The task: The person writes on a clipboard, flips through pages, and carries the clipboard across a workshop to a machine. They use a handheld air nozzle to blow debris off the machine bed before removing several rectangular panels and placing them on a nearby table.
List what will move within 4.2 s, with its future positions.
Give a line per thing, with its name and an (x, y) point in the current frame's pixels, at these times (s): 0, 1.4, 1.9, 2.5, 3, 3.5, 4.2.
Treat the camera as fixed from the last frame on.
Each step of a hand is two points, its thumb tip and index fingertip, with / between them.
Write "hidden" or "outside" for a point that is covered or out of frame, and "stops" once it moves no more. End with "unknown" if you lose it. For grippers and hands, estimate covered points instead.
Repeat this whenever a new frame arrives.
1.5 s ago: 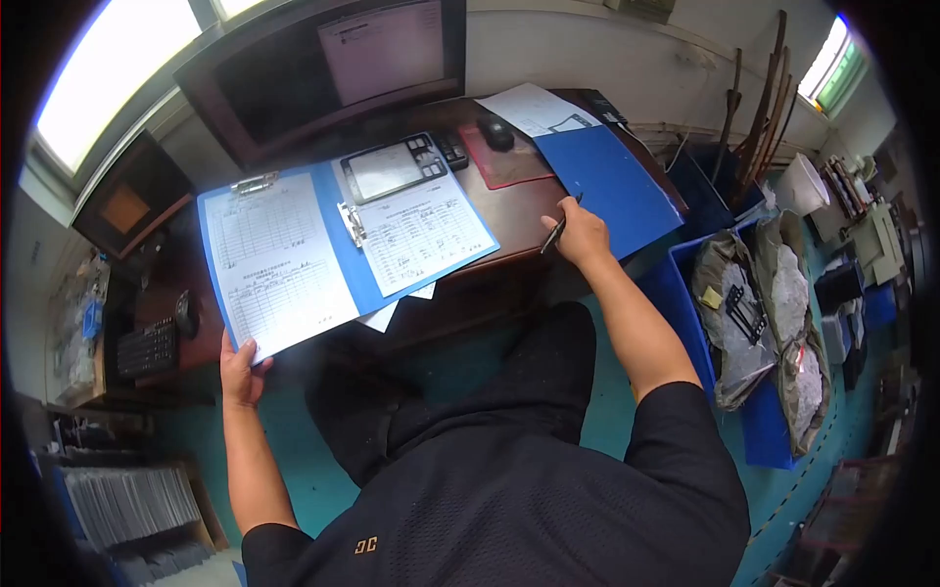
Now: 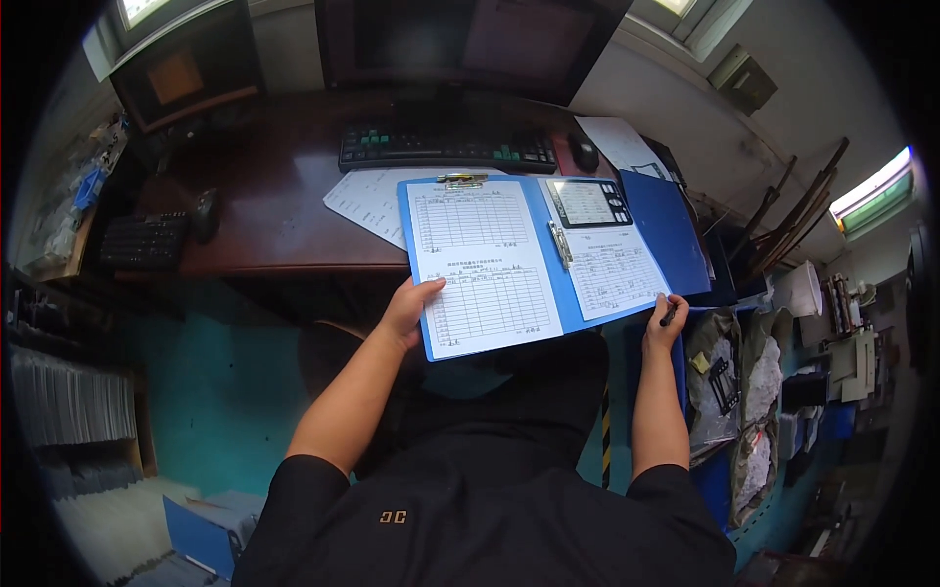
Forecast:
black pen: (668, 314) (501, 213) (496, 219) (495, 221) (496, 223) (504, 221) (507, 220)
left hand: (439, 277)/(447, 267) (457, 201)/(443, 186) stops
right hand: (662, 292)/(669, 294) (464, 208)/(460, 205) (459, 217)/(462, 217) (461, 220)/(463, 221) (460, 224)/(464, 225) (468, 218)/(471, 218) (472, 217)/(473, 218)

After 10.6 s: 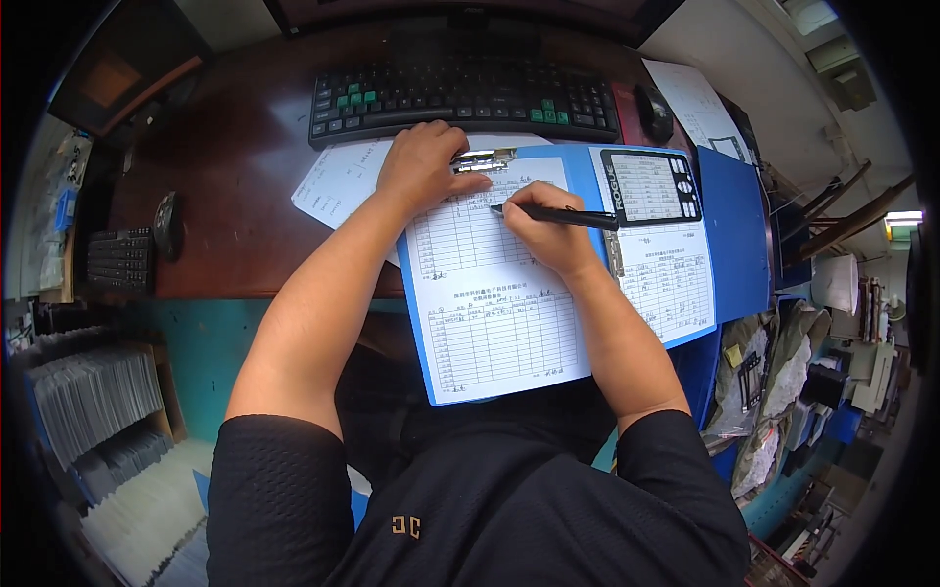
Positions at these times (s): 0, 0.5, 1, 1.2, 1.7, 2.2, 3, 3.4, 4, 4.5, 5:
black pen: (555, 214) (555, 215) (559, 212) (559, 213) (558, 210) (566, 215) (568, 217) (576, 216) (551, 232) (540, 226) (541, 225)
right hand: (509, 209)/(511, 210) (510, 208)/(513, 207) (513, 206)/(517, 208) (513, 207)/(517, 208) (514, 202)/(517, 204) (518, 206)/(519, 199) (522, 209)/(524, 206) (529, 206)/(533, 206) (510, 218)/(512, 209) (490, 220)/(491, 214) (494, 219)/(495, 215)

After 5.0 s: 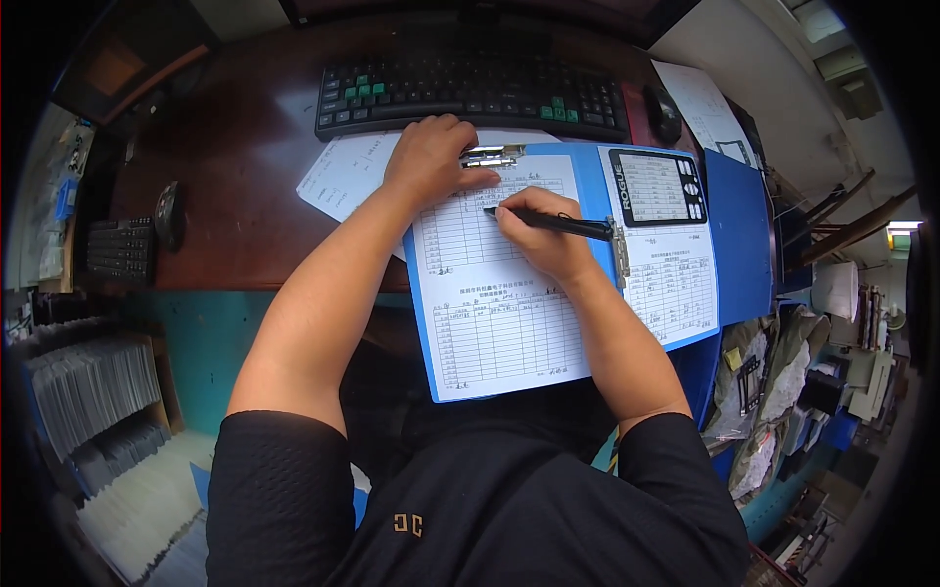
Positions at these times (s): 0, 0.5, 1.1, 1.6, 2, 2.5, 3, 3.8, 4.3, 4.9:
black pen: (549, 222) (553, 221) (559, 225) (561, 221) (563, 219) (566, 219) (576, 220) (588, 218) (599, 216) (586, 223)
right hand: (502, 214)/(503, 211) (506, 212)/(508, 211) (511, 215)/(511, 209) (514, 212)/(514, 211) (518, 212)/(518, 211) (520, 210)/(522, 210) (528, 212)/(528, 209) (542, 207)/(544, 208) (551, 202)/(550, 194) (537, 212)/(538, 203)

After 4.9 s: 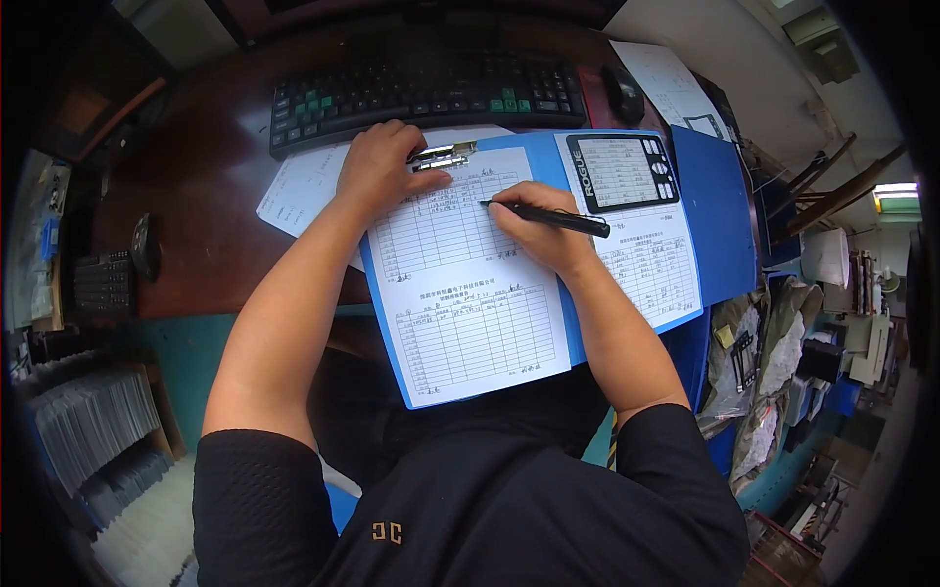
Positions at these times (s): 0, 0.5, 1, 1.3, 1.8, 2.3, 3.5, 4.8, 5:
black pen: (546, 216) (558, 209) (560, 205) (560, 207) (569, 208) (578, 208) (581, 202) (581, 199) (593, 202)
right hand: (494, 209)/(495, 199) (506, 202)/(508, 199) (508, 202)/(510, 201) (509, 200)/(510, 200) (515, 201)/(518, 202) (521, 197)/(520, 199) (530, 196)/(532, 197) stops

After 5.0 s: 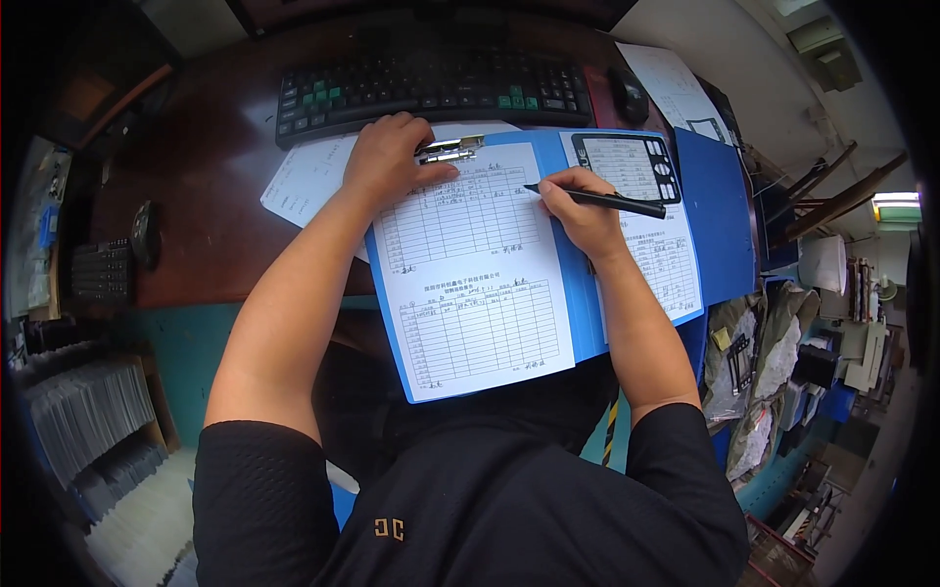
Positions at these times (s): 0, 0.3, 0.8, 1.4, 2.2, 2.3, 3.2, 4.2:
black pen: (596, 200) (507, 226) (496, 221) (492, 223) (498, 221) (504, 218) (511, 221) (517, 215)
right hand: (538, 190)/(538, 189) (453, 217)/(456, 207) (445, 217)/(447, 212) (441, 221)/(445, 217) (446, 221)/(449, 219) (449, 217)/(451, 214) (459, 214)/(462, 210) (467, 211)/(468, 211)

